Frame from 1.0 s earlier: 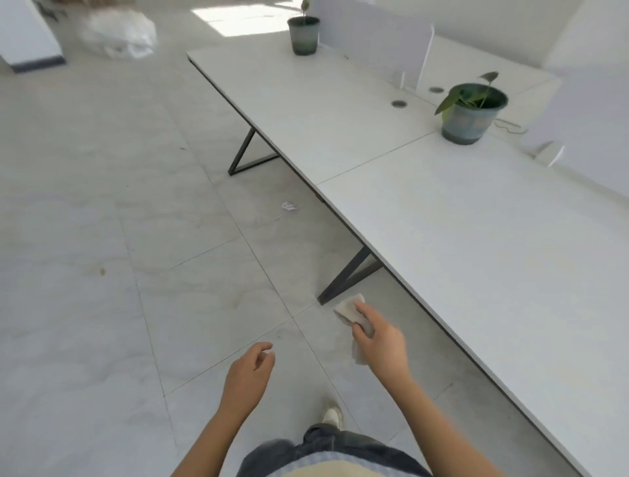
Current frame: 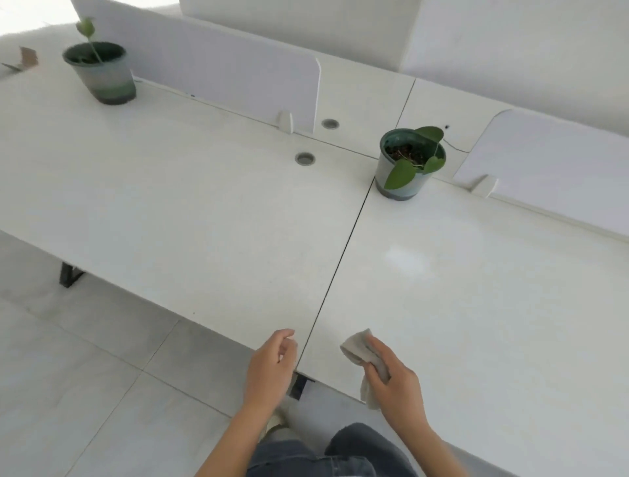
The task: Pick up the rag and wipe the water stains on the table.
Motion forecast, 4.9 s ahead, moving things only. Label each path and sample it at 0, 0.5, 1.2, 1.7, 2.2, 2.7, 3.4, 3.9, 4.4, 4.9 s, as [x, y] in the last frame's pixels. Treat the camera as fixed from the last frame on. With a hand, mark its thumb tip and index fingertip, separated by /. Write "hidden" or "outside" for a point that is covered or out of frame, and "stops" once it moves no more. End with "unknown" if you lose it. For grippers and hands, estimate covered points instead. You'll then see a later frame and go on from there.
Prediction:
gray cleaning rag: [365, 360] [460, 248] [354, 195] [395, 217] [378, 226] [395, 287] [401, 392] outside outside outside
left hand: [290, 341]/[295, 330] [321, 247]/[313, 238] [316, 255]/[305, 246] [315, 255]/[304, 244] [318, 257]/[306, 255] [307, 251]/[301, 234] [318, 378]/[322, 365] outside outside outside
right hand: [369, 364]/[362, 333] [467, 252]/[467, 239] [346, 208]/[346, 196] [390, 222]/[389, 219] [373, 238]/[368, 236] [397, 296]/[395, 281] [403, 406]/[405, 372] outside outside outside

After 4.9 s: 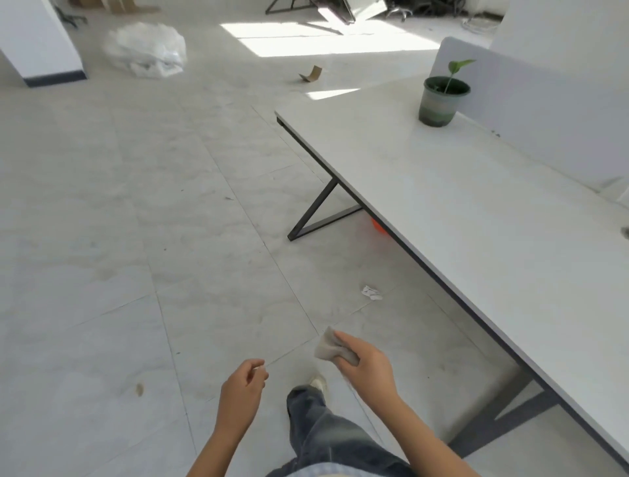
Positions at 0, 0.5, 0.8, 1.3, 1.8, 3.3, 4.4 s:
gray cleaning rag: [334, 347] [317, 222] [307, 181] [329, 143] [446, 118] [459, 144] [393, 138]
left hand: [260, 367]/[266, 362] [254, 244]/[259, 243] [261, 188]/[265, 189] [284, 142]/[289, 142] [352, 105]/[353, 112] [352, 122]/[351, 121] [352, 124]/[349, 128]
right hand: [335, 356]/[333, 332] [317, 226]/[316, 213] [307, 184]/[307, 173] [325, 146]/[334, 138] [444, 115]/[457, 116] [449, 138]/[460, 143] [381, 136]/[383, 140]

